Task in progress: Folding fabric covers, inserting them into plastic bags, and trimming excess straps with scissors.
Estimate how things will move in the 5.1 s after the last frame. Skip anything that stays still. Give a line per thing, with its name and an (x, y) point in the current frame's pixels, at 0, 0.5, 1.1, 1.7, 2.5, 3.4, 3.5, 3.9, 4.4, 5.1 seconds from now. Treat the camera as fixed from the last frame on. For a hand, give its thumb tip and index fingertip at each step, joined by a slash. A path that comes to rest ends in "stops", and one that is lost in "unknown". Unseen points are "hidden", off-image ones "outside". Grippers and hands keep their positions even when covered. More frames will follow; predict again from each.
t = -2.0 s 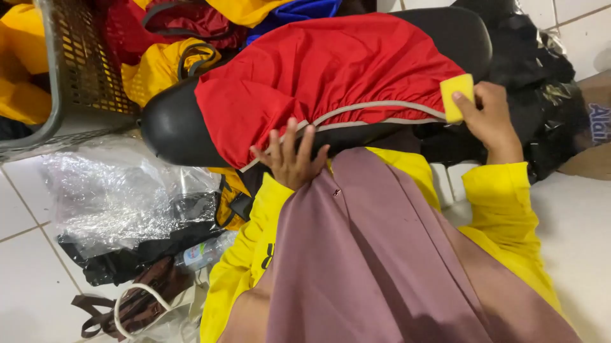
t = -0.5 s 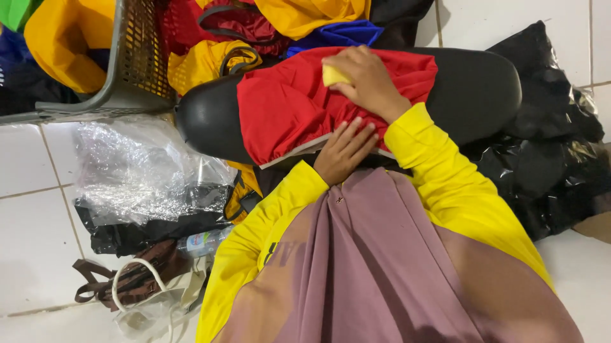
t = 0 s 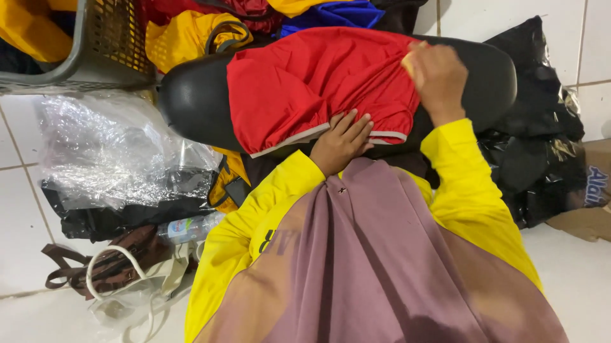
red fabric cover: (323, 86) (326, 83) (328, 84) (328, 84) (298, 86) (296, 90) (296, 89) (302, 93) (308, 118) (295, 103)
yellow sponge: (409, 65) (428, 47) (453, 36) (405, 118) (349, 98) (334, 31) (324, 35) outside (434, 67) (295, 148)
left hand: (374, 144)/(372, 124) (374, 142)/(372, 124) (373, 142)/(373, 127) (379, 151)/(374, 126) (360, 157)/(367, 142) (338, 134)/(336, 111) (337, 133)/(336, 113) (330, 139)/(334, 131) (267, 142)/(251, 125) (259, 131)/(222, 111)
right hand: (417, 50)/(419, 61) (413, 46)/(431, 33) (447, 26)/(460, 14) (379, 125)/(405, 77) (334, 98)/(330, 79) (313, 62)/(319, 7) (310, 50)/(325, 35) (348, 2)/outside (399, 68)/(413, 54) (275, 161)/(267, 131)

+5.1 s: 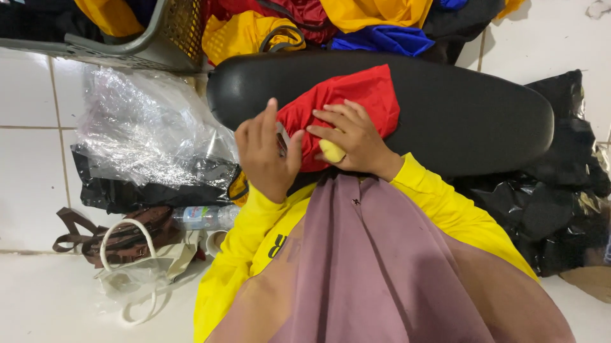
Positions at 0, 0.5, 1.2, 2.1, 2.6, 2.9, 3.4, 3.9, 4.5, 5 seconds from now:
red fabric cover: (342, 107) (340, 128) (346, 107) (323, 115) (338, 118) (357, 71) (365, 106) (366, 110) (388, 110) (381, 115)
yellow sponge: (331, 151) (391, 73) (329, 116) (342, 98) (432, 76) (474, 84) (368, 81) (343, 84) (347, 126) (397, 139)
left hand: (304, 127)/(274, 102) (282, 118)/(282, 121) (311, 126)/(306, 99) (299, 137)/(255, 134) (300, 141)/(281, 137) (366, 160)/(356, 150) (369, 165)/(377, 153) (369, 165)/(375, 155) (385, 179)/(391, 172) (403, 166)/(407, 152)
right hand: (310, 160)/(308, 129) (367, 70)/(384, 72) (318, 129)/(321, 118) (336, 108)/(336, 91) (431, 68)/(434, 57) (470, 71)/(487, 58) (363, 87)/(362, 81) (335, 93)/(338, 87) (355, 126)/(344, 118) (398, 149)/(392, 132)

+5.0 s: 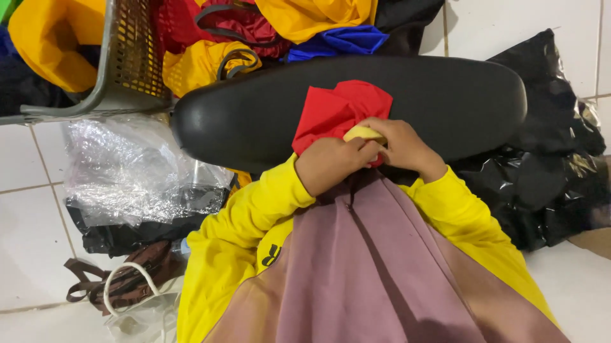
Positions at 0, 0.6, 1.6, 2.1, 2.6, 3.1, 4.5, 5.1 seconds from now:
red fabric cover: (339, 114) (361, 114) (360, 116) (349, 132) (351, 140) (348, 136) (354, 156) (332, 145)
yellow sponge: (362, 134) (439, 89) (443, 91) (456, 117) stops
clear plastic bag: hidden hidden hidden hidden hidden (154, 166) (235, 124) (274, 120)
left hand: (369, 163)/(369, 148) (381, 92)/(379, 66) (337, 113)/(320, 89) (340, 135)/(333, 117) (164, 158)/(143, 157) (182, 182)/(172, 180) (313, 169)/(292, 165) (340, 196)/(324, 177)
right hand: (363, 146)/(355, 129) (437, 96)/(462, 75) (444, 84)/(450, 71) (347, 152)/(346, 88) (342, 120)/(349, 98) (340, 113)/(348, 105) (350, 144)/(363, 132) (335, 140)/(326, 116)

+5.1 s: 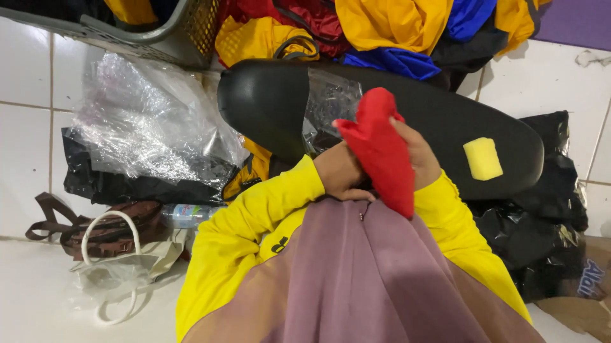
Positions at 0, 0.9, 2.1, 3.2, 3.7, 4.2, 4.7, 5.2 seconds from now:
red fabric cover: (380, 148) (421, 144) (428, 38) (451, 39) (474, 15) (461, 23) (465, 26) (422, 50)
clear plastic bag: (331, 110) (317, 111) (356, 118) (375, 105) (376, 99) (377, 100) (382, 110) (377, 103)
left hand: (372, 198)/(356, 178) (350, 184)/(349, 176) (369, 49)/(364, 43) (393, 68)/(413, 26) (398, 62)/(404, 5) (398, 50)/(402, 9) (400, 87)/(410, 39) (400, 59)/(398, 30)
right hand: (385, 144)/(383, 120) (431, 106)/(400, 105) (458, 44)/(443, 28) (453, 63)/(486, 21) (477, 31)/(495, 8) (465, 42)/(501, 5) (464, 45)/(493, 13) (433, 58)/(447, 17)

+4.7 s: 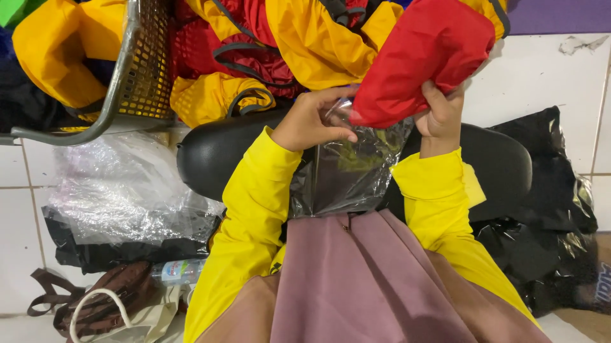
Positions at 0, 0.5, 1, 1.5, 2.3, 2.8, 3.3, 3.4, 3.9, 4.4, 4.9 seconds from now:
red fabric cover: (422, 63) (377, 99) (380, 110) (388, 134) (351, 195) (341, 206) (331, 204) (328, 194) (309, 135) (308, 134) (311, 143)
clear plastic bag: (346, 164) (338, 161) (337, 161) (346, 171) (282, 179) (323, 177) (318, 177) (316, 174) (318, 169) (328, 167) (326, 181)
left hand: (359, 141)/(361, 89) (352, 114)/(346, 82) (348, 108)/(344, 86) (359, 120)/(364, 100) (419, 235)/(435, 213) (359, 245)/(367, 220) (324, 241)/(317, 244) (326, 243)/(319, 245) (320, 245)/(314, 248) (302, 241)/(301, 235) (311, 202)/(311, 203)
right hand: (425, 81)/(449, 47) (390, 107)/(397, 61) (392, 99)/(399, 71) (393, 126)/(387, 101) (364, 210)/(370, 208) (378, 240)/(379, 234) (346, 251)/(331, 241) (341, 240)/(326, 229) (320, 196)/(305, 170) (353, 233)/(331, 215) (374, 195)/(371, 190)

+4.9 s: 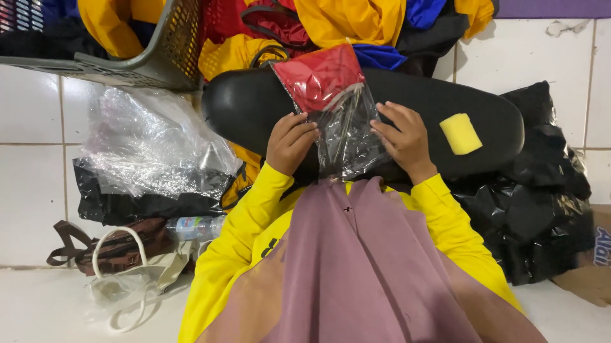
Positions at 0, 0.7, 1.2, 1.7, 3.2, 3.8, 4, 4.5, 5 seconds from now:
red fabric cover: (320, 76) (336, 129) (335, 133) (328, 133) (334, 135) (351, 139) (347, 121) (351, 120) (356, 136)
clear plastic bag: (332, 112) (349, 148) (340, 127) (329, 124) (334, 111) (351, 141) (347, 130) (345, 124) (356, 136)
left hand: (318, 133)/(318, 131) (309, 170)/(312, 167) (294, 121)/(295, 129) (289, 122)/(287, 117) (341, 153)/(337, 116) (321, 142)/(315, 125) (318, 123)/(313, 109) (289, 128)/(301, 110) (335, 132)/(340, 126)
right hand: (374, 127)/(371, 121) (402, 157)/(402, 157) (382, 110)/(376, 114) (367, 106)/(369, 107) (336, 162)/(335, 122) (399, 143)/(390, 112) (364, 149)/(376, 95) (363, 129)/(381, 103) (379, 167)/(390, 105)

